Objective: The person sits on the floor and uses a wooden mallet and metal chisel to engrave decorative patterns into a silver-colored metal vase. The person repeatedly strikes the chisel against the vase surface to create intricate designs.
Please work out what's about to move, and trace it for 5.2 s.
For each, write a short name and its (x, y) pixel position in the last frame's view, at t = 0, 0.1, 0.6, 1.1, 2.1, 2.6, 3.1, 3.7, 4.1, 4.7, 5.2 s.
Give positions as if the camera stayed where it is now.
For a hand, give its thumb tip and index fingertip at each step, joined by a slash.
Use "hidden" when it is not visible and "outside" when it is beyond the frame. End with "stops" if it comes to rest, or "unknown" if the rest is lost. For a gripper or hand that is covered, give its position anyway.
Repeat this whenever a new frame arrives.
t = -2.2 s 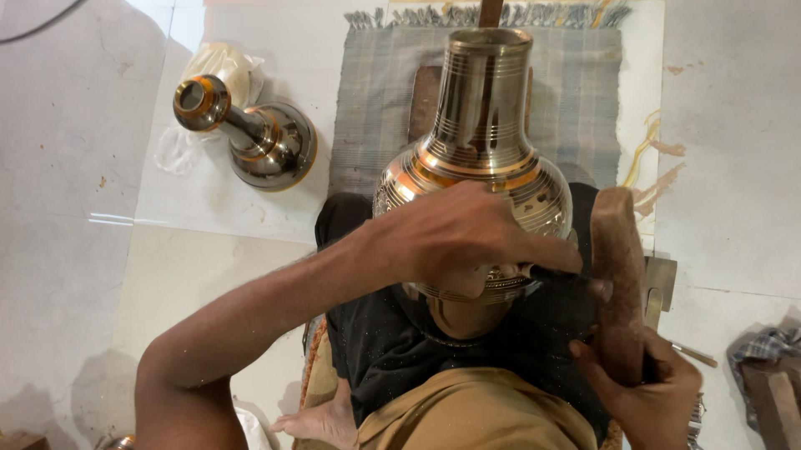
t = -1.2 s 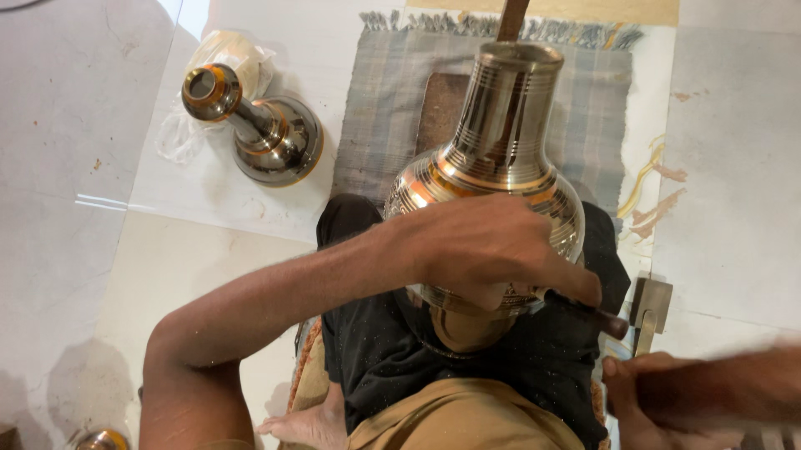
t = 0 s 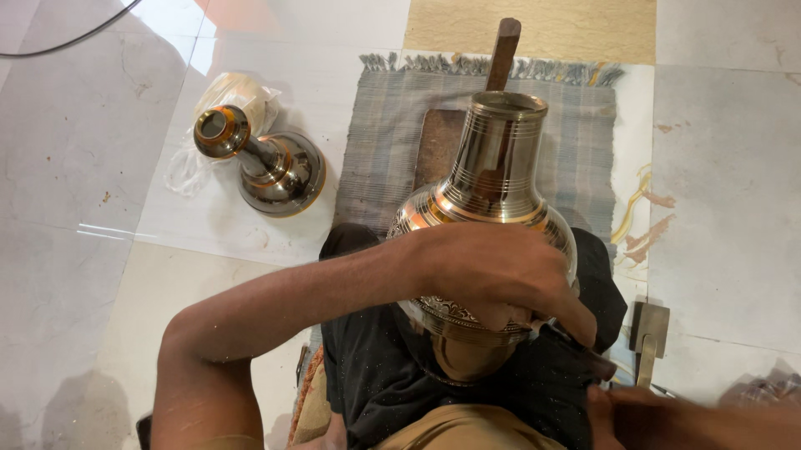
wooden mallet: (713, 427) (709, 395) (705, 429) (640, 367) (726, 397) (731, 408) (660, 343) (663, 377) (603, 330) (591, 340) (708, 397)
metal chisel: (573, 349) (575, 347) (579, 356) (587, 336) (577, 323) (570, 316) (569, 306) (575, 315) (569, 317) (557, 315) (566, 327)
left hand: (528, 306)/(597, 337) (531, 311)/(594, 338) (544, 315)/(603, 346) (521, 307)/(612, 324) (507, 289)/(591, 303) (506, 299)/(581, 299) (498, 298)/(580, 294) (531, 314)/(586, 298) (528, 311)/(585, 303) (510, 300)/(581, 306) (504, 291)/(575, 308)
right hand: (596, 388)/(624, 381) (596, 388)/(623, 382) (596, 387)/(614, 384) (606, 390)/(615, 393) (593, 393)/(615, 398) (608, 379)/(632, 384) (598, 381)/(619, 376) (609, 366)/(618, 380) (599, 374)/(616, 368) (583, 383)/(602, 361) (588, 385)/(608, 359)

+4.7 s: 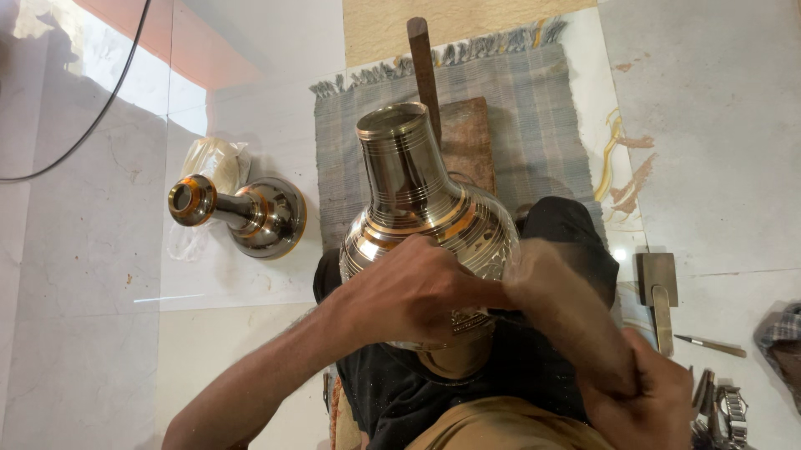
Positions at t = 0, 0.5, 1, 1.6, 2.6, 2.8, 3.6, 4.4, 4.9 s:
wooden mallet: (573, 319) (704, 356) (602, 286) (589, 258) (594, 277) (604, 281) (596, 306) (682, 257) (600, 270)
metal chisel: (501, 314) (513, 324) (444, 277) (473, 292) (479, 299) (482, 301) (488, 310) (473, 280) (469, 284)
left hand: (455, 308)/(520, 301) (447, 300)/(517, 303) (427, 287)/(456, 251) (419, 315)/(466, 271) (423, 318)/(479, 283) (423, 314)/(484, 284) (418, 303)/(485, 291) (420, 295)/(472, 265) (413, 300)/(460, 274)
right hand: (573, 365)/(589, 339) (580, 366)/(595, 335) (568, 360)/(583, 345) (624, 330)/(635, 307) (607, 339)/(611, 303) (602, 336)/(610, 312) (600, 354)/(617, 320) (606, 333)/(628, 323) (611, 336)/(611, 308)

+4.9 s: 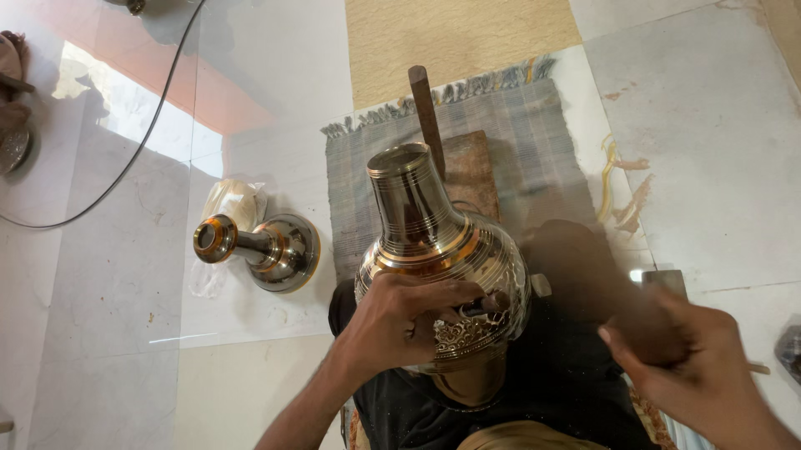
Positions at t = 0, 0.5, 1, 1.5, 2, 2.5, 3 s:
wooden mallet: (607, 288) (557, 290) (477, 229) (434, 265) (457, 270) (475, 276) (490, 286)
metal chisel: (478, 306) (444, 297) (433, 304) hidden hidden hidden hidden
left hand: (426, 324)/(469, 297) (431, 308)/(442, 276) (429, 315)/(428, 286) (427, 329)/(435, 295) (426, 329)/(437, 294) (426, 330)/(444, 293) (427, 324)/(451, 293)
right hand: (624, 352)/(622, 325) (582, 355)/(593, 328) (560, 299)/(564, 272) (576, 303)/(568, 271) (590, 309)/(582, 274) (609, 313)/(599, 275) (608, 329)/(609, 299)

